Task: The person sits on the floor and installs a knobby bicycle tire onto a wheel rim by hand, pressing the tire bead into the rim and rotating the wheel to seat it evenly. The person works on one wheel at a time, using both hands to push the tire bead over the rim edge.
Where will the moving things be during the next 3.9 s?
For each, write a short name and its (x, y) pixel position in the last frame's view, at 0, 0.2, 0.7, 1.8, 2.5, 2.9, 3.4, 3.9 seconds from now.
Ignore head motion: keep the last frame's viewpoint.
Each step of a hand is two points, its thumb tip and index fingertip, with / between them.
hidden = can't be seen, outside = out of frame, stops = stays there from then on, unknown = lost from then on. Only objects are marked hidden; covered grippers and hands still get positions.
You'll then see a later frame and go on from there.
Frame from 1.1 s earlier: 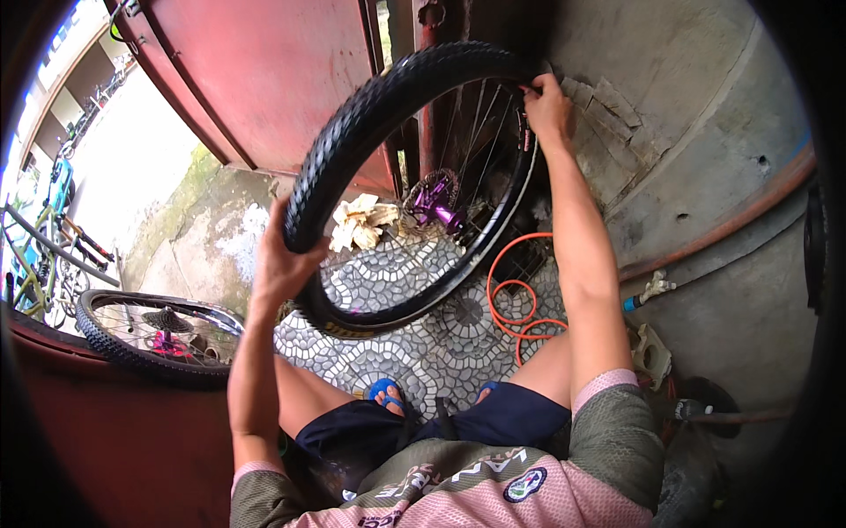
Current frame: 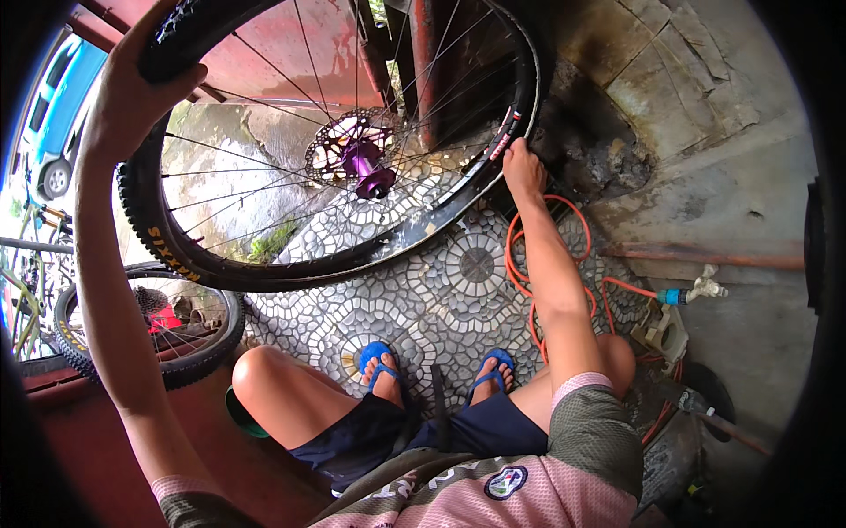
bicycle wheel with purple hub and knobby black tire: (354, 153) (374, 146) (361, 148) (371, 149) (370, 148) (336, 143) (272, 144) (360, 136)
orange garden hose: (531, 280) (531, 280) (531, 280) (531, 280) (531, 280) (531, 280) (533, 301) (527, 285)
left hand: (189, 72)/(185, 9) (203, 50)/outside (200, 58)/outside (211, 60)/(198, 4) (236, 40)/outside (248, 31)/outside (464, 83)/outside (216, 204)/(163, 142)
right hand: (502, 157)/(505, 157) (496, 181)/(501, 178) (497, 157)/(501, 160) (469, 195)/(473, 199) (387, 263)/(389, 264) (456, 236)/(458, 236) (529, 226)/(535, 207) (512, 202)/(513, 192)

